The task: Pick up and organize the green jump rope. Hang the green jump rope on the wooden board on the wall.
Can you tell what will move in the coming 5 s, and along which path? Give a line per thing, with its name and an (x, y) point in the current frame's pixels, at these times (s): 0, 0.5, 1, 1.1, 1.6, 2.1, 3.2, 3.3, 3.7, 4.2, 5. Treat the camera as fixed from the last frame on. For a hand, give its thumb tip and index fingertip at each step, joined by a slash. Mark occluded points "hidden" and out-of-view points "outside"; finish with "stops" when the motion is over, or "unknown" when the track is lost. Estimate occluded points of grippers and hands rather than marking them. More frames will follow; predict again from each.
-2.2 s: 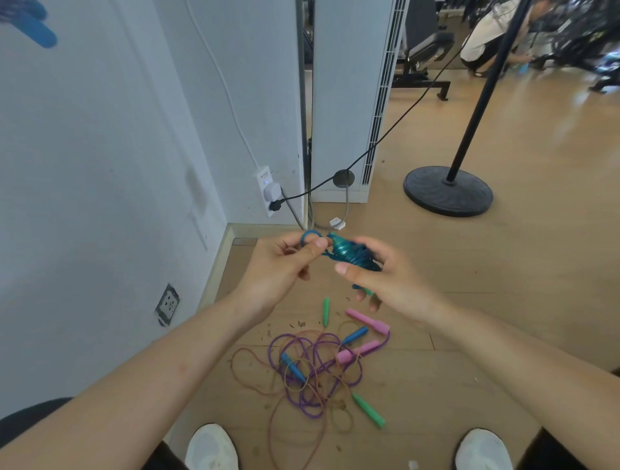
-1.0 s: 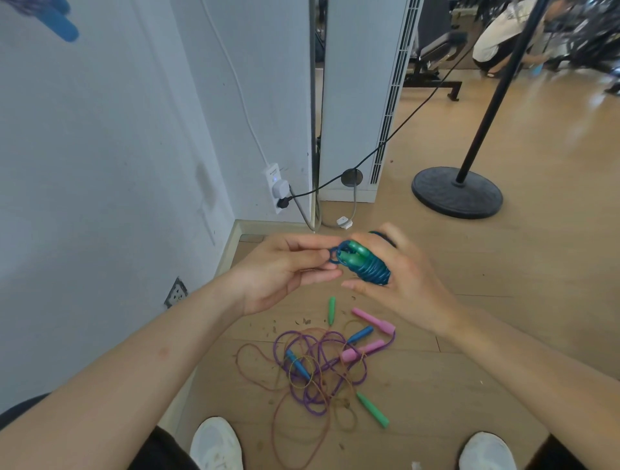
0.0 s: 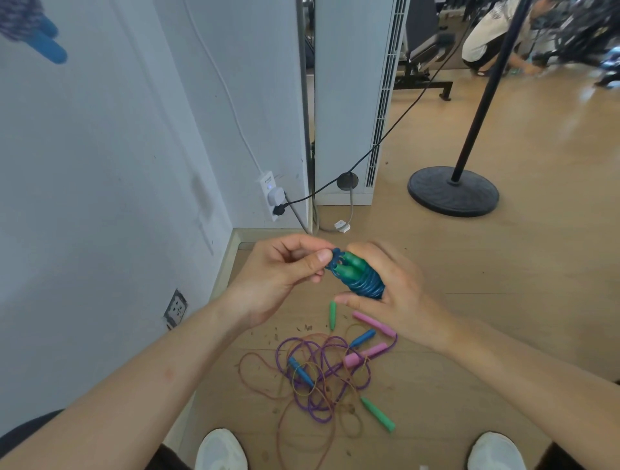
green-handled jump rope with teal cord: (357, 274) (356, 277) (349, 281) (349, 282) (349, 284) (350, 281) (325, 267) (301, 256) (312, 278) (189, 203) hidden
left hand: (326, 258)/(336, 255) (329, 266)/(334, 263) (326, 265)/(330, 252) (325, 269)/(329, 254) (326, 277)/(334, 273) (329, 283)/(329, 275) (305, 230)/(306, 230) (304, 230)/(307, 229) (288, 229)/(294, 221) (145, 135)/(146, 127) unknown
right hand: (333, 297)/(345, 252) (334, 299)/(339, 252) (334, 304)/(341, 257) (334, 309)/(344, 259) (338, 308)/(346, 267) (340, 302)/(347, 260) (328, 295)/(328, 238) (331, 259)/(328, 232) (298, 247)/(298, 245) (168, 124)/(162, 126) unknown

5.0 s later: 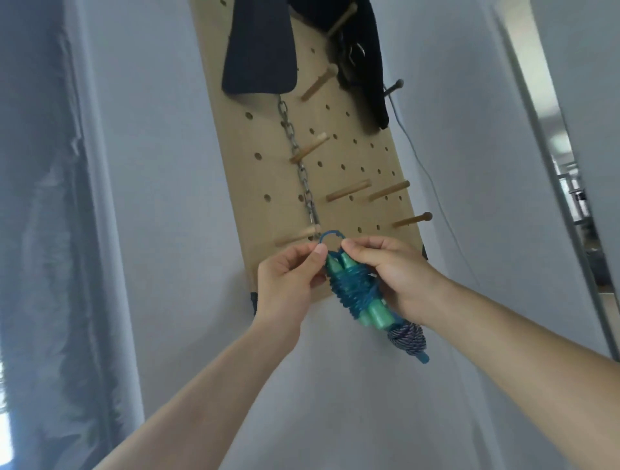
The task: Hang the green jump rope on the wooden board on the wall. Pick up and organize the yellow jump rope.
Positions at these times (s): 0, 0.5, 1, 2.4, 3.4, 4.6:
green-handled jump rope with teal cord: (356, 288) (328, 266) (309, 274) hidden hidden hidden
left hand: (321, 247)/(329, 252) (301, 230)/(307, 233) (290, 234)/(292, 236) outside outside outside
right hand: (341, 245)/(338, 249) (319, 233)/(316, 236) (314, 247)/(309, 245) outside outside outside

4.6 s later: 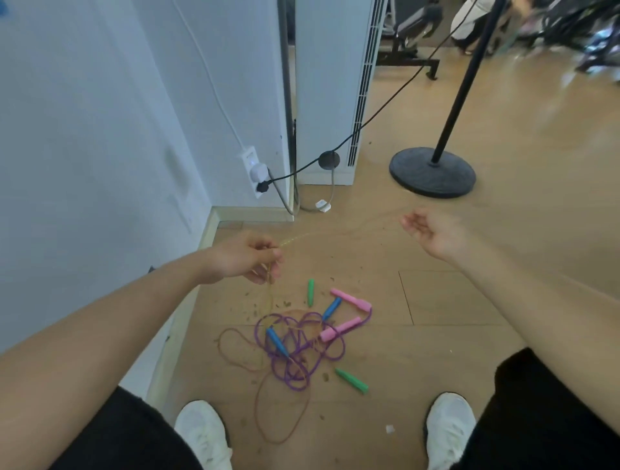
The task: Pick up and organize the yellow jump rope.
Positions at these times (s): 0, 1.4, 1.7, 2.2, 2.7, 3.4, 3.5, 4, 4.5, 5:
yellow jump rope with blue handles: (277, 291) (333, 286) (333, 274) (372, 273) (351, 293) (363, 281) (373, 276) (374, 270) (349, 254) (344, 226)
left hand: (280, 251)/(279, 263) (323, 251)/(332, 244) (320, 231)/(323, 240) (256, 207)/(257, 205) (339, 246)/(342, 244) (263, 192)/(269, 196) (245, 188)/(252, 191) (304, 224)/(308, 220) (304, 215)/(308, 228) (279, 206)/(291, 212)
right hand: (410, 212)/(407, 211) (332, 244)/(326, 253) (340, 235)/(334, 253) (356, 245)/(348, 247) (349, 239)/(339, 244) (351, 246)/(345, 255) (351, 247)/(347, 256) (342, 244)/(334, 252) (335, 256)/(326, 264) (336, 233)/(331, 243)

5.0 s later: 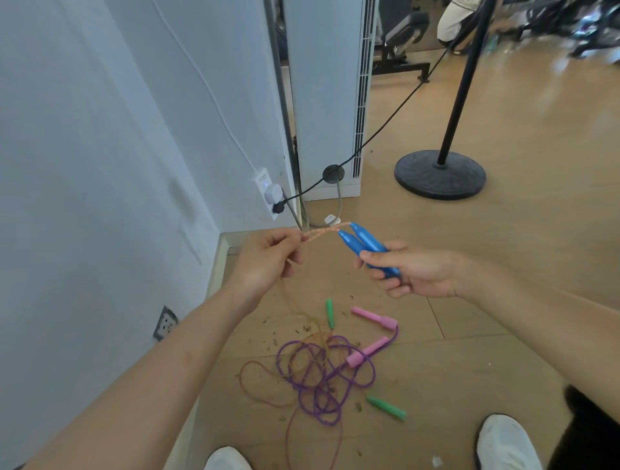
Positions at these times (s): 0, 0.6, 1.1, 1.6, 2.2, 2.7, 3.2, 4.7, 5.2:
yellow jump rope with blue handles: (369, 250) (368, 218) (374, 260) (353, 297) (378, 239) (401, 227) (365, 298) (380, 272) (365, 303)
left hand: (295, 235)/(308, 239) (338, 242)/(341, 266) (329, 286)/(325, 283) (336, 258)/(328, 273) (330, 257)/(336, 259) (357, 300)/(356, 294) (345, 262)/(342, 262) (359, 291)/(355, 290) (351, 270)/(344, 268)
right hand: (360, 258)/(355, 269) (358, 223)/(336, 231) (372, 279)/(381, 276) (354, 314)/(365, 302) (372, 253)/(367, 221) (397, 235)/(407, 213) (373, 304)/(363, 292) (378, 280)/(369, 261) (361, 306)/(364, 291)

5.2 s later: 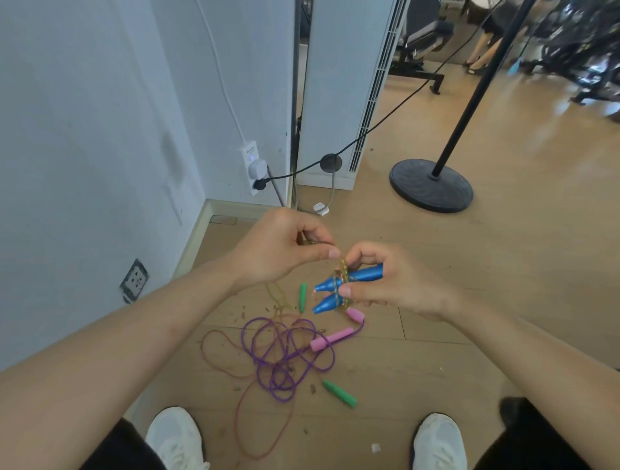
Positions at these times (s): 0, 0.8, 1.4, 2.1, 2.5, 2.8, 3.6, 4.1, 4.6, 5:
yellow jump rope with blue handles: (344, 286) (350, 261) (324, 215) (313, 258) (336, 272) (334, 259) (299, 213) (280, 193) (278, 215) (315, 269)
left hand: (337, 252)/(331, 249) (351, 282)/(369, 227) (326, 229)/(325, 202) (308, 278)/(323, 244) (330, 298)/(342, 267) (325, 280)/(345, 250) (303, 206)/(310, 200) (284, 182)/(286, 186) (285, 226)/(283, 204) (309, 289)/(324, 259)
right hand: (340, 288)/(346, 274) (349, 250)/(342, 248) (340, 237)/(319, 255) (351, 253)/(349, 249) (375, 228)/(374, 222) (370, 228)/(369, 226) (339, 272)/(322, 262) (330, 288)/(332, 278) (356, 258)/(352, 271) (363, 236)/(366, 261)

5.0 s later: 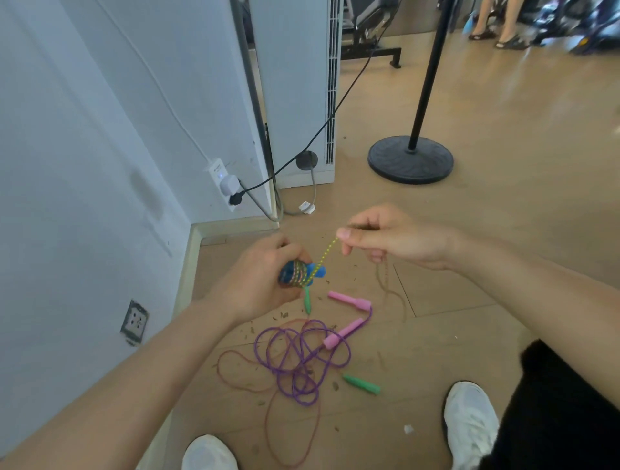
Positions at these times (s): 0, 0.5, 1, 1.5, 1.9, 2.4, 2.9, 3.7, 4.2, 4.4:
yellow jump rope with blue handles: (300, 273) (307, 271) (256, 218) (254, 217) (269, 254) (313, 280) (294, 237) (249, 232) (311, 280) (317, 284)
left hand: (300, 293)/(308, 260) (310, 277)/(325, 240) (257, 202)/(270, 206) (255, 207)/(249, 211) (284, 267)/(282, 240) (327, 302)/(327, 272) (295, 245)/(305, 222) (266, 225)/(257, 219) (339, 292)/(331, 274) (330, 303)/(334, 277)
right hand: (337, 231)/(346, 254) (353, 230)/(358, 235) (333, 264)/(324, 256) (321, 273)/(317, 286) (333, 244)/(333, 254) (353, 202)/(353, 203) (351, 228)/(347, 229) (325, 294)/(318, 299) (343, 229)/(341, 231) (346, 225)/(343, 226)

